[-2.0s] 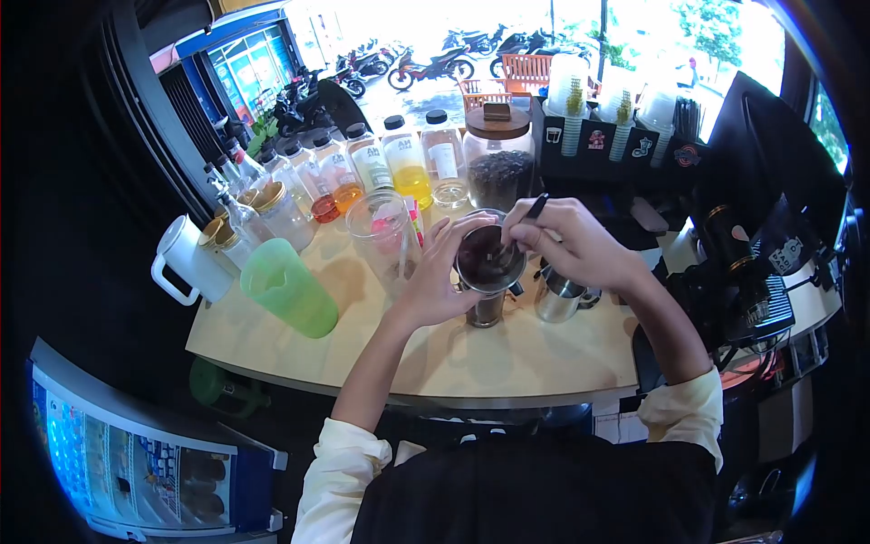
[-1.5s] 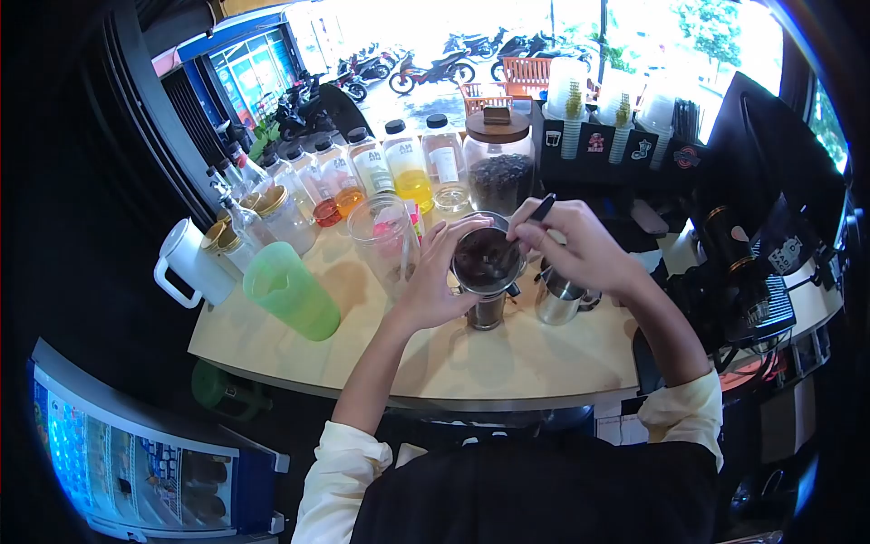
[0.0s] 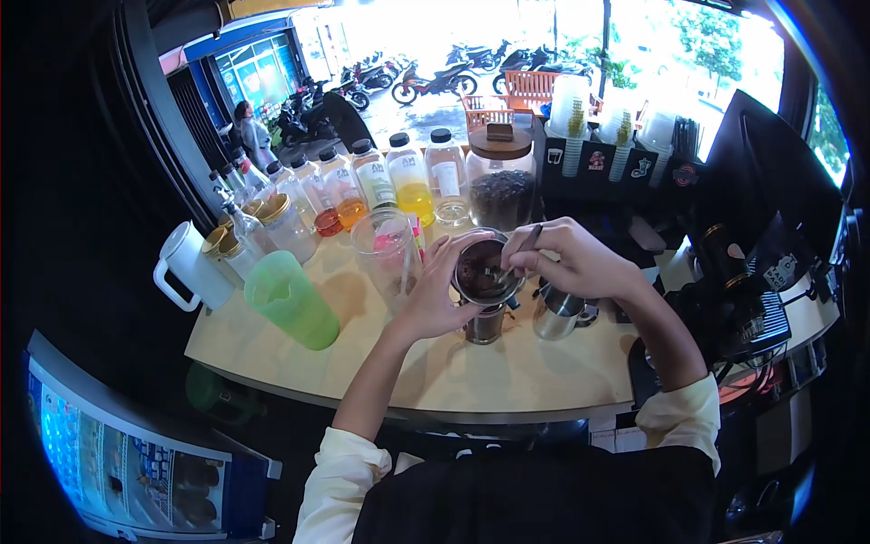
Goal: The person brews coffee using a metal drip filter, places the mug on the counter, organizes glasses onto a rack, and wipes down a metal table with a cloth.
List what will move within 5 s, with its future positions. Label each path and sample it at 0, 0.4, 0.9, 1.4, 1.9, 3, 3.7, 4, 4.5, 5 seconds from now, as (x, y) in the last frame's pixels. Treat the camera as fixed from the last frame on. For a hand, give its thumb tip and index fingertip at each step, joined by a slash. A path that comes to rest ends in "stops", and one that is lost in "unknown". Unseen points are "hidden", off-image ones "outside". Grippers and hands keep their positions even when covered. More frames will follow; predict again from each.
long metal spoon: (517, 253) (527, 239) (530, 242) (536, 233) (535, 251) (451, 252) stops
small steel pitcher: (559, 313) (559, 313) (559, 313) (559, 313) (559, 313) (561, 309) (551, 251) (525, 240) (515, 240) (518, 235)
left hand: (485, 301)/(485, 233) (489, 302)/(487, 235) (487, 301)/(484, 234) (492, 291)/(466, 232) (496, 305)/(474, 245) (462, 251)/(463, 243) stops
right hand: (517, 255)/(511, 258) (522, 245)/(515, 250) (526, 239)/(520, 244) (556, 213)/(547, 219) (544, 241)/(537, 243) (585, 313)/(591, 313) (578, 228)/(585, 238) (541, 214)/(559, 218) (521, 217)/(544, 215) (525, 210)/(543, 207)

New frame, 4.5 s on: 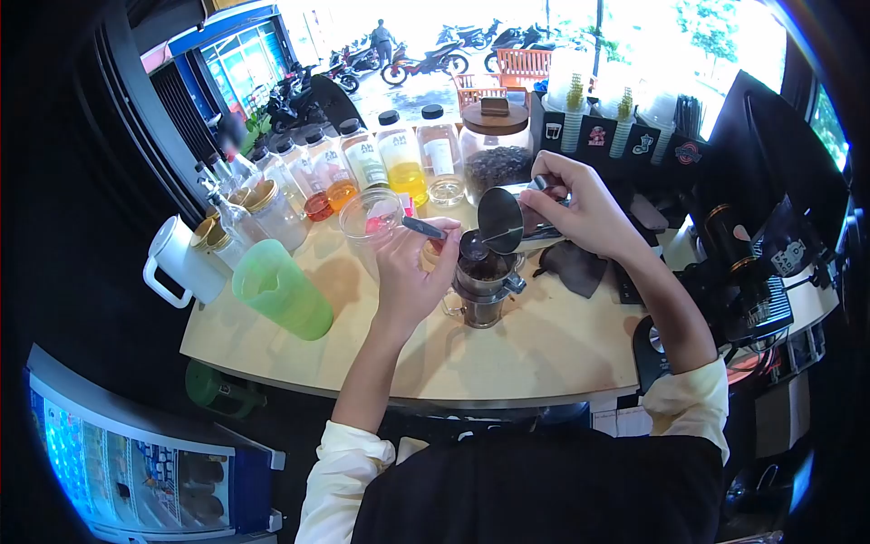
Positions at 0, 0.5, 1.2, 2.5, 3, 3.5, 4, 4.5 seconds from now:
long metal spoon: (442, 234) (441, 238) (431, 246) (416, 257) (408, 260) stops
left hand: (454, 229)/(453, 222) (452, 234)/(453, 226) (446, 242)/(445, 238) (428, 253)/(426, 246) (423, 256)/(421, 249) (428, 258)/(429, 252) (430, 257)/(431, 251) (427, 263)/(426, 256)
right hand: (523, 194)/(547, 192) (527, 187)/(545, 183) (529, 186)/(556, 183) (525, 189)/(554, 183) (511, 188)/(539, 181) (529, 190)/(557, 184) (540, 194)/(564, 190) (510, 190)/(534, 180)

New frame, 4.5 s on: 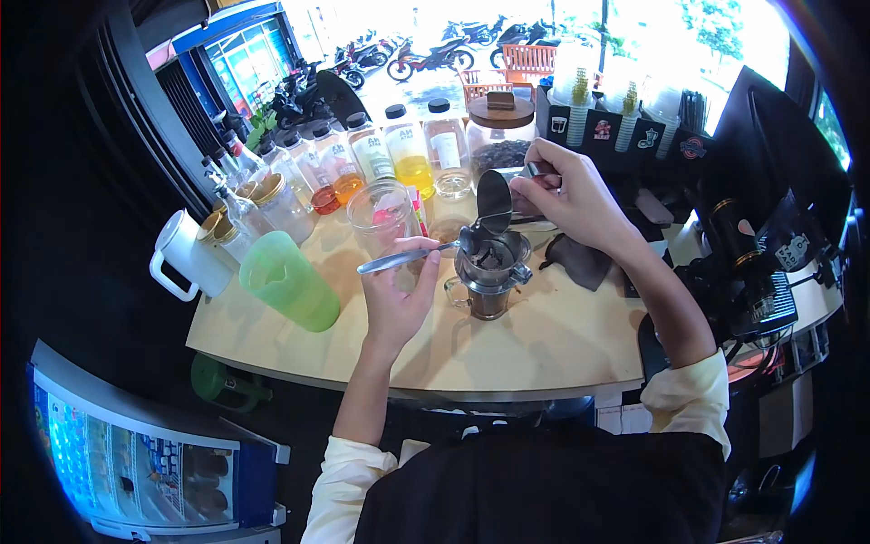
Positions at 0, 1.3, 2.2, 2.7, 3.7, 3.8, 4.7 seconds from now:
metal coffee drip filter: (491, 262) (491, 262) (491, 262) (493, 257) (495, 245) stops
long metal spoon: (419, 253) (447, 250) (521, 265) (555, 241) (546, 248) (545, 249) (539, 246)
small steel pitcher: (510, 200) (565, 269) (570, 288) stops
left hand: (434, 252)/(433, 245) (466, 247)/(463, 239) (515, 257)/(520, 241) (500, 284)/(467, 215) (507, 273)/(477, 207) (508, 274)/(475, 208) (488, 277)/(483, 210)
right hand: (516, 180)/(539, 170) (585, 248)/(593, 256) (546, 263)/(541, 218) (554, 242)/(550, 232) (545, 258)/(540, 247) (546, 260)/(539, 250) (554, 238)/(536, 239)

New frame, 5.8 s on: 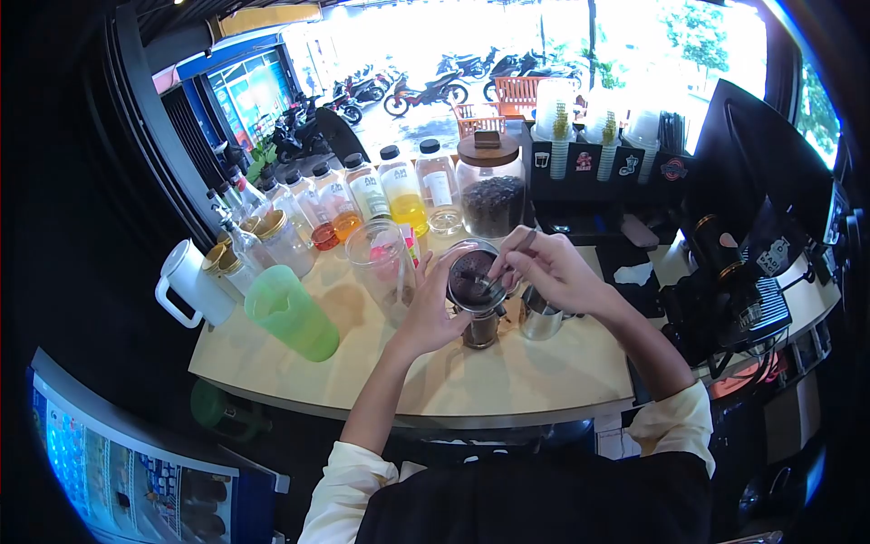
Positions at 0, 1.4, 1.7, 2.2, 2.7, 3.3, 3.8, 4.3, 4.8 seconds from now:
metal coffee drip filter: (477, 277) (479, 276) (479, 278) (478, 276) (479, 278) (473, 270) (469, 266) (466, 260) (471, 272)
long metal spoon: (507, 261) (511, 252) (506, 256) (505, 253) (509, 254) (521, 254) (536, 234) stops
left hand: (476, 307)/(464, 245) (479, 307)/(467, 246) (474, 307)/(466, 243) (476, 307)/(462, 244) (474, 309)/(465, 247) (472, 298)/(461, 233) (480, 291)/(455, 234) (472, 280)/(450, 232) (484, 289)/(455, 240)
right hand: (513, 249)/(504, 254) (512, 241)/(505, 249) (508, 243)/(502, 246) (503, 247)/(495, 252) (505, 248)/(499, 256) (530, 239)/(518, 244) (562, 212)/(546, 214) (573, 213)/(563, 214) (571, 216)/(563, 216)

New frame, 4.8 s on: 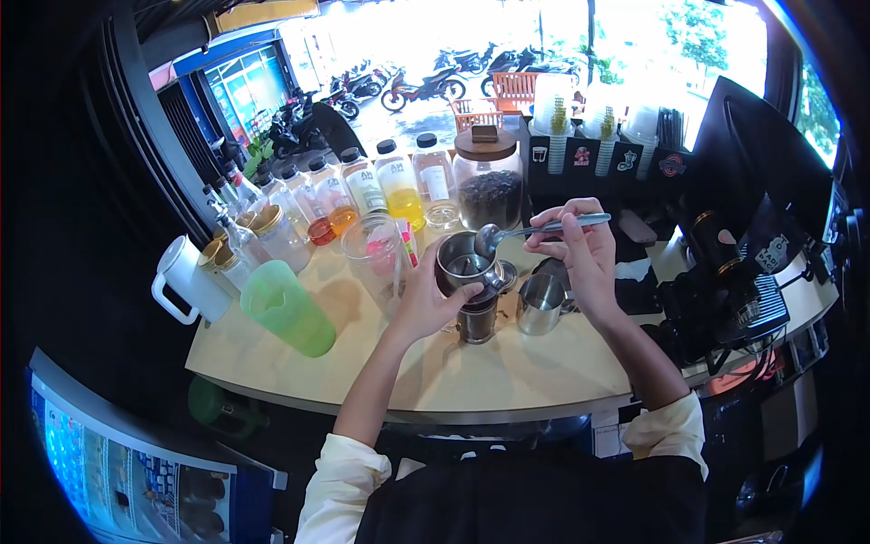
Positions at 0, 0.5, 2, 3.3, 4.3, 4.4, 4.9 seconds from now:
long metal spoon: (540, 228) (540, 233) (551, 235) hidden (547, 255) (544, 256) (417, 341)
left hand: (481, 284)/(452, 234) (476, 289)/(450, 238) (472, 289)/(449, 234) (476, 286)/(446, 231) (479, 304)/(451, 239) (470, 302)/(437, 238) (355, 309)/(330, 286)
right hand: (569, 210)/(561, 210) (566, 214)/(557, 214) (582, 222)/(572, 219) unknown

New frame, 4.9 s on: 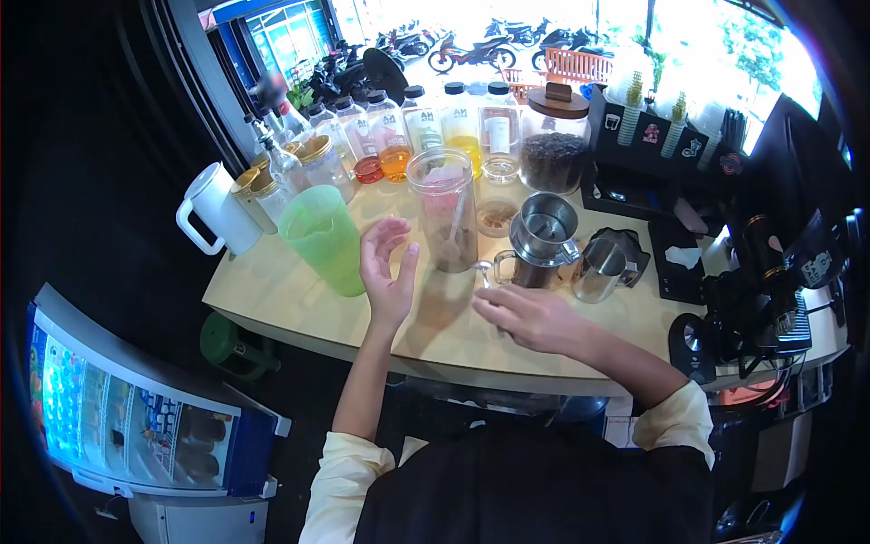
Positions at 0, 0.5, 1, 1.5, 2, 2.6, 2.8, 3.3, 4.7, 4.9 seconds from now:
tall clear plastic jar: (446, 209) (446, 205) (442, 209) (463, 232) (465, 232) (465, 230) (466, 231) (465, 230) (457, 218) (448, 212)
white plastic spoon: (457, 219) (457, 219) (448, 209) (455, 236) (457, 236) (452, 234) (452, 235) (452, 235) (519, 197) (571, 189)
left hand: (415, 242)/(390, 213) (470, 246)/(425, 201) (458, 251)/(414, 206) (461, 265)/(423, 209) (459, 266)/(428, 209) (461, 266)/(431, 208) (463, 266)/(433, 209) (461, 266)/(430, 208) (469, 266)/(432, 214) (466, 262)/(430, 217)
right hand: (500, 317)/(477, 298) (480, 314)/(475, 307) (459, 207)/(450, 197) (455, 256)/(456, 252) (463, 255)/(454, 244) (468, 242)/(463, 235) (474, 243)/(468, 238) (474, 236)/(477, 235) (548, 198)/(551, 196) (594, 196)/(598, 197)

